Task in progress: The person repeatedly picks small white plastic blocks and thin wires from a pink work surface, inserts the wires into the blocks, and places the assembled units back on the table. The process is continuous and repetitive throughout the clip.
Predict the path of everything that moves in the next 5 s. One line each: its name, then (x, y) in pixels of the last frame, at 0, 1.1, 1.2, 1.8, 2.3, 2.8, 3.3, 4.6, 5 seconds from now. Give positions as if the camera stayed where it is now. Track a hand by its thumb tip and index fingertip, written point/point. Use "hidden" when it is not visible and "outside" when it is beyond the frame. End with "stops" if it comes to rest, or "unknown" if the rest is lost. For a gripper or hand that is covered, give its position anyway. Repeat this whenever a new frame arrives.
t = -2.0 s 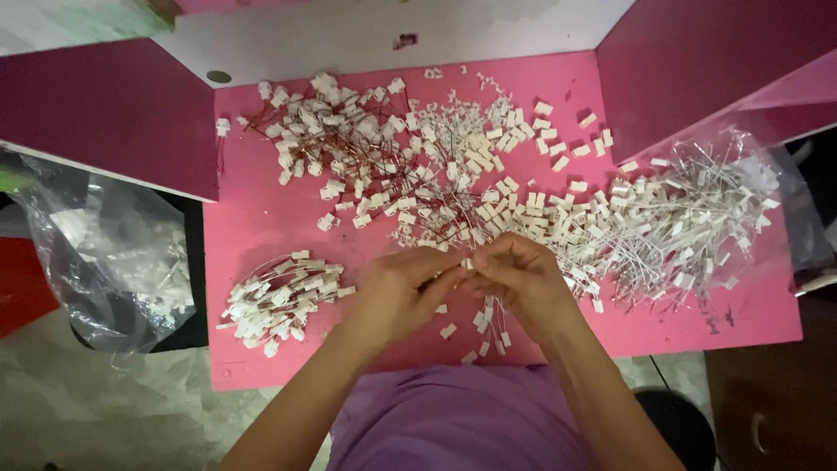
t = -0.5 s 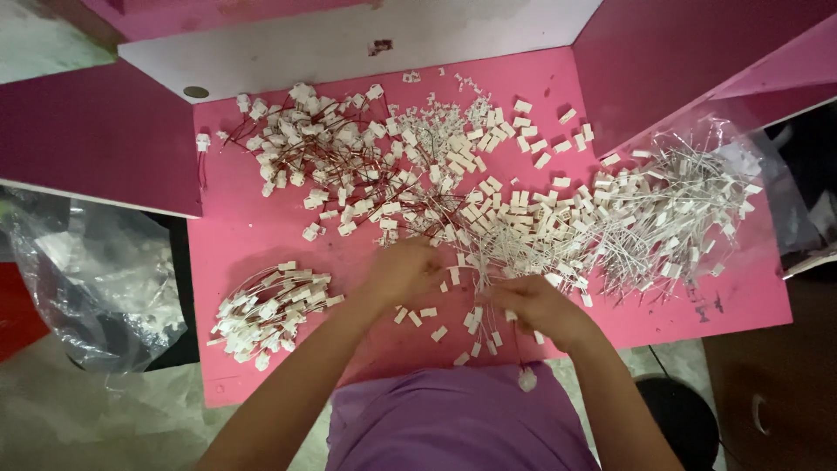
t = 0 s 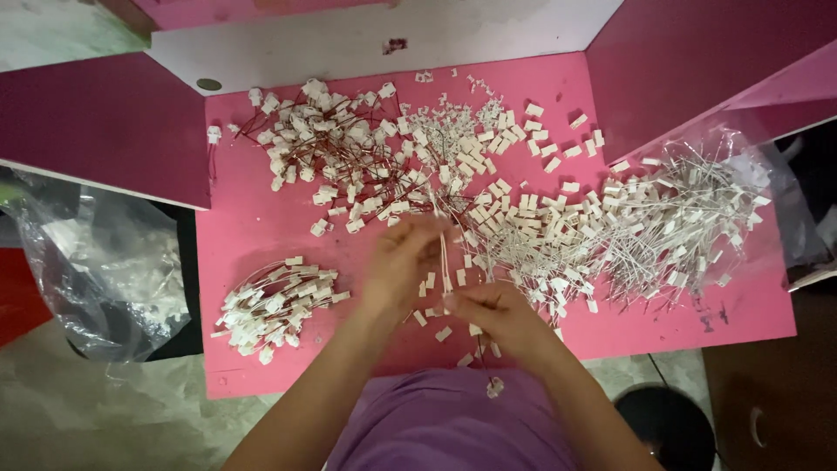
white block with red-wired connector: (484, 356) (511, 315) (507, 320) (493, 316) (488, 319) (489, 282) (475, 278) (460, 315) (446, 295)
white wire lead with plug: (443, 255) (485, 275) (485, 278) (483, 283) (481, 287) (477, 289) (467, 278) (442, 330) (414, 326)
left hand: (437, 226)/(445, 225) (466, 267)/(472, 270) (465, 273)/(472, 271) (466, 278)/(468, 271) (462, 277)/(460, 284) (466, 298)/(453, 304) (473, 292)/(461, 299) (397, 260)/(388, 262) (438, 268)/(448, 247)
right hand: (450, 303)/(442, 315) (510, 249)/(499, 246) (504, 250)/(498, 250) (502, 251)/(496, 250) (492, 259)/(487, 256) (498, 249)/(491, 258) (479, 260)/(478, 259) (463, 278)/(459, 289) (458, 261)/(448, 269)

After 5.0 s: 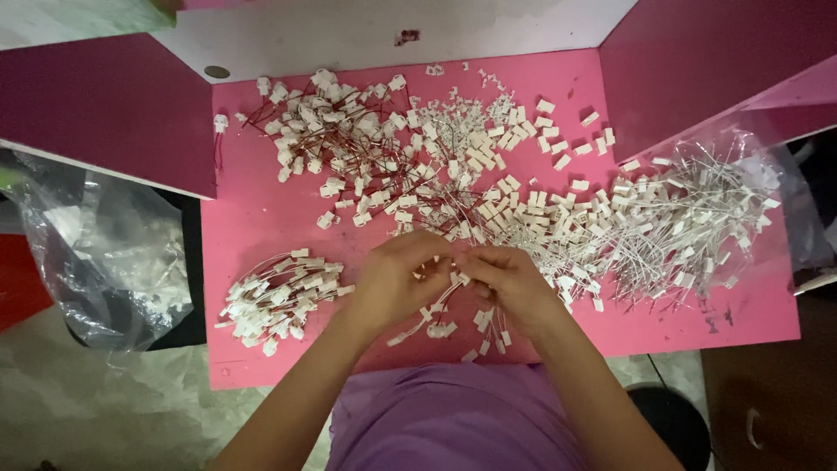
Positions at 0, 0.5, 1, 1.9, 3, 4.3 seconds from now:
white block with red-wired connector: (451, 293) (462, 260) (464, 263) hidden hidden hidden
white wire lead with plug: (418, 323) (436, 270) (444, 276) hidden hidden hidden
red wire lead with white connector: hidden hidden hidden hidden (478, 252) (454, 320)
left hand: (445, 265)/(455, 244) (460, 267)/(468, 246) (460, 274)/(461, 256) (399, 204)/(401, 195) (443, 206)/(461, 213) (484, 270)/(499, 281)
right hand: (465, 259)/(454, 267) (483, 242)/(476, 241) (475, 247)/(471, 254) (555, 247)/(549, 242) (492, 273)/(471, 277) (509, 249)/(498, 253)

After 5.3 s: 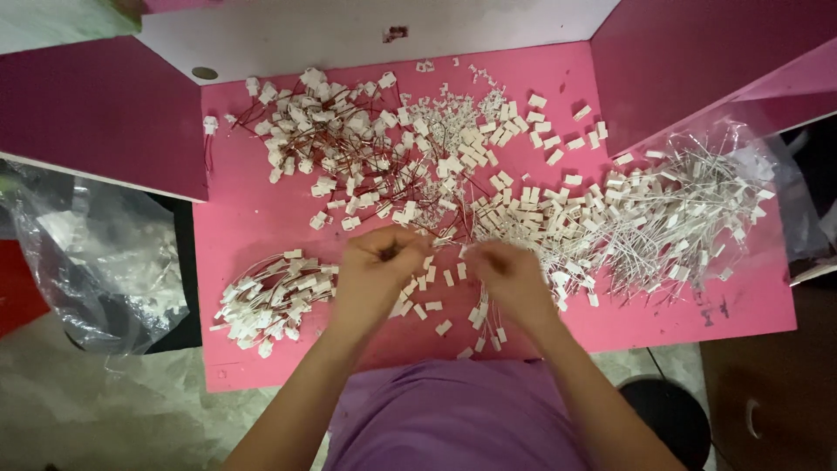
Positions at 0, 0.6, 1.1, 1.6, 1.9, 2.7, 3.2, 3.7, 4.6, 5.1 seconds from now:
red wire lead with white connector: (407, 288) (437, 276) (448, 276) (451, 278) (450, 276) (437, 278) (420, 288) (451, 295) (424, 267) (426, 267)
small white plastic block: hidden (460, 268) (474, 271) (475, 275) (475, 273) (458, 275) (455, 272) (483, 272) (437, 280) (451, 270)
left hand: (423, 246)/(428, 251) (430, 280)/(433, 283) (436, 286)/(437, 285) (435, 287)/(426, 296) (432, 283)/(426, 291) (442, 281)/(443, 290) (431, 276)/(440, 266) (393, 245)/(391, 243) (414, 257)/(418, 247) (442, 260)/(445, 242)
right hand: (470, 253)/(466, 251) (472, 269)/(458, 258) (492, 270)/(475, 255) (498, 263)/(470, 267) (493, 267)/(466, 269) (471, 270)/(452, 266) (467, 264)/(447, 258) (493, 258)/(481, 263) (441, 274)/(435, 270) (458, 255)/(447, 260)

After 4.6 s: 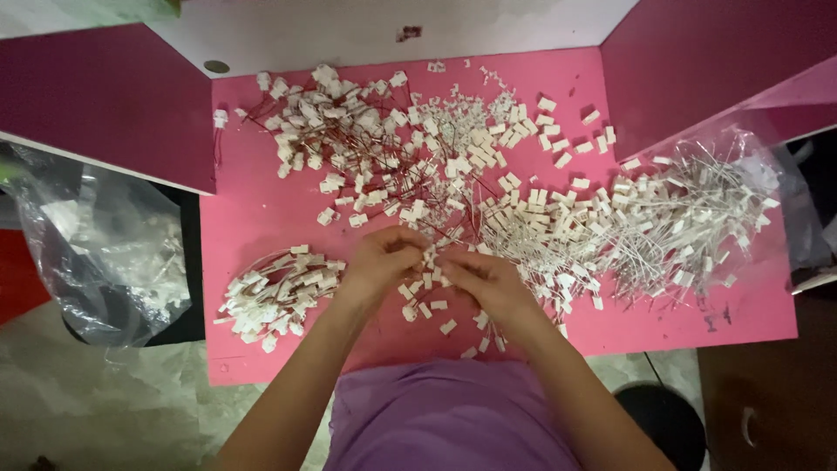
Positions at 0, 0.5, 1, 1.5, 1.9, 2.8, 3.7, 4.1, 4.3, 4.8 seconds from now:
red wire lead with white connector: (430, 266) (434, 264) (433, 269) (466, 263) (537, 317) (560, 385) (533, 378) (519, 374) (514, 378) (522, 336)
small white plastic block: (443, 279) (459, 269) (467, 257) (499, 257) (568, 290) (552, 345) (516, 345) (509, 346) (502, 356) (544, 293)
white wire lead with plug: hidden hidden hidden hidden hidden (497, 270) (472, 253) (473, 253) (463, 260) (480, 314)
left hand: (421, 255)/(425, 246) (451, 258)/(455, 240) (455, 268)/(462, 243) (482, 270)/(485, 253) (492, 302)/(475, 294) (483, 261)/(504, 285) (472, 255)/(494, 258) (474, 259)/(495, 255) (453, 228)/(477, 227) (505, 293)/(516, 295)
right hand: (448, 272)/(441, 269) (466, 254)/(454, 259) (486, 247)/(484, 251) (508, 247)/(500, 255) (568, 261)/(560, 270) (518, 312)/(509, 326) (490, 319)/(489, 330) (488, 320)/(490, 325) (481, 329)/(492, 337) (533, 250)/(520, 252)

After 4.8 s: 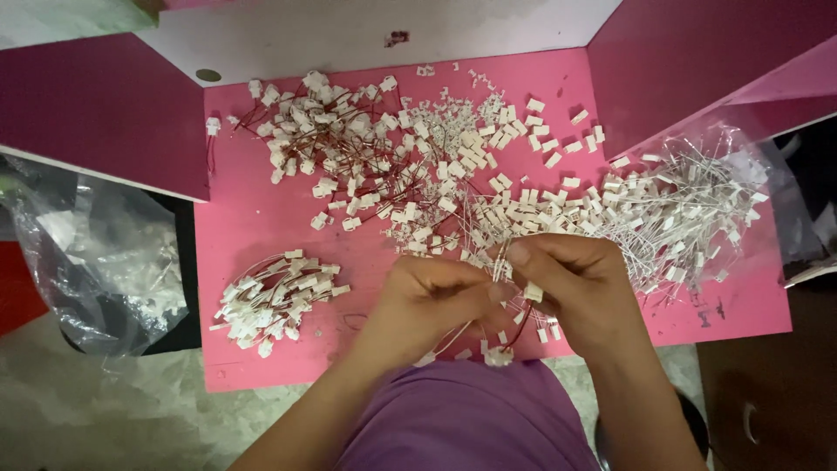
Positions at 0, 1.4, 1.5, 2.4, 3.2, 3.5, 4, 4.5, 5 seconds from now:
red wire lead with white connector: (513, 335) (499, 323) (500, 320) (486, 302) (482, 296) hidden hidden hidden hidden
small white plastic block: (534, 292) (517, 295) (519, 293) (506, 283) (501, 284) (485, 284) (494, 277) (486, 270) (477, 273)
white wire lead with plug: (471, 314) (466, 325) (466, 325) (481, 297) (477, 293) (471, 291) (480, 285) (473, 279) (458, 277)
left hand: (494, 292)/(505, 295) (483, 309)/(493, 320) (480, 305)/(494, 316) (473, 311)/(469, 322) (470, 301)/(458, 313) (474, 297)/(467, 311) (468, 291)/(470, 297) (464, 286)/(465, 290) (461, 277)/(464, 279)
right hand: (521, 249)/(510, 252) (506, 259)/(497, 264) (507, 258)/(499, 264) (507, 252)/(501, 269) (499, 259)/(495, 269) (486, 260)/(483, 264) (500, 253)/(493, 260) (503, 268)/(494, 250) (493, 271)/(484, 257)

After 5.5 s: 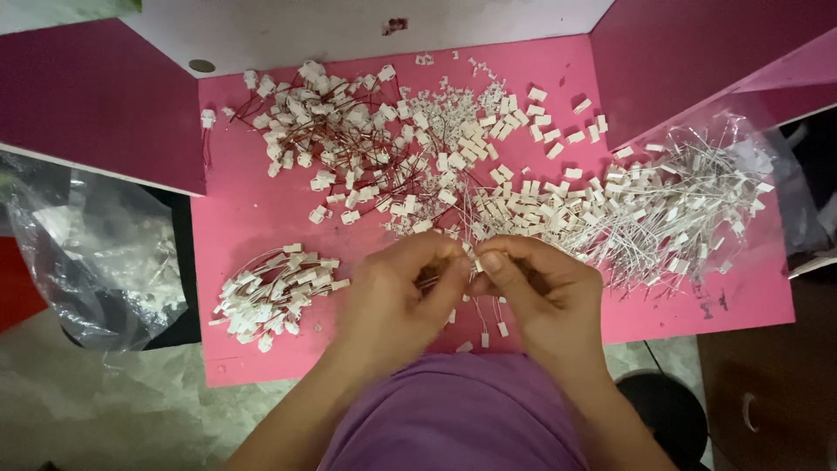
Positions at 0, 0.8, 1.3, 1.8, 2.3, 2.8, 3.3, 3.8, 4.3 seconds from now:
red wire lead with white connector: (432, 279) hidden hidden hidden hidden (454, 258) (468, 287) (452, 278) (432, 267)
small white plastic block: (476, 264) (482, 260) (476, 260) (475, 260) (477, 261) (498, 251) (489, 268) (457, 270) (467, 255)
white wire lead with plug: (442, 273) (443, 270) (448, 266) (449, 265) (450, 265) (434, 243) (452, 280) (435, 290) (437, 266)
left hand: (464, 265)/(463, 264) (462, 273)/(464, 269) (468, 271)/(465, 274) (465, 270)/(460, 265) (466, 269)/(463, 259) (408, 247)/(409, 244) (404, 245)/(392, 242) (448, 259)/(450, 249) (456, 261)/(463, 240)
right hand: (491, 263)/(483, 247) (502, 253)/(491, 242) (493, 255)/(485, 242) (490, 258)/(484, 244) (491, 256)/(482, 244) (514, 242)/(502, 238) (493, 252)/(485, 259) (464, 257)/(451, 256) (482, 241)/(480, 238)

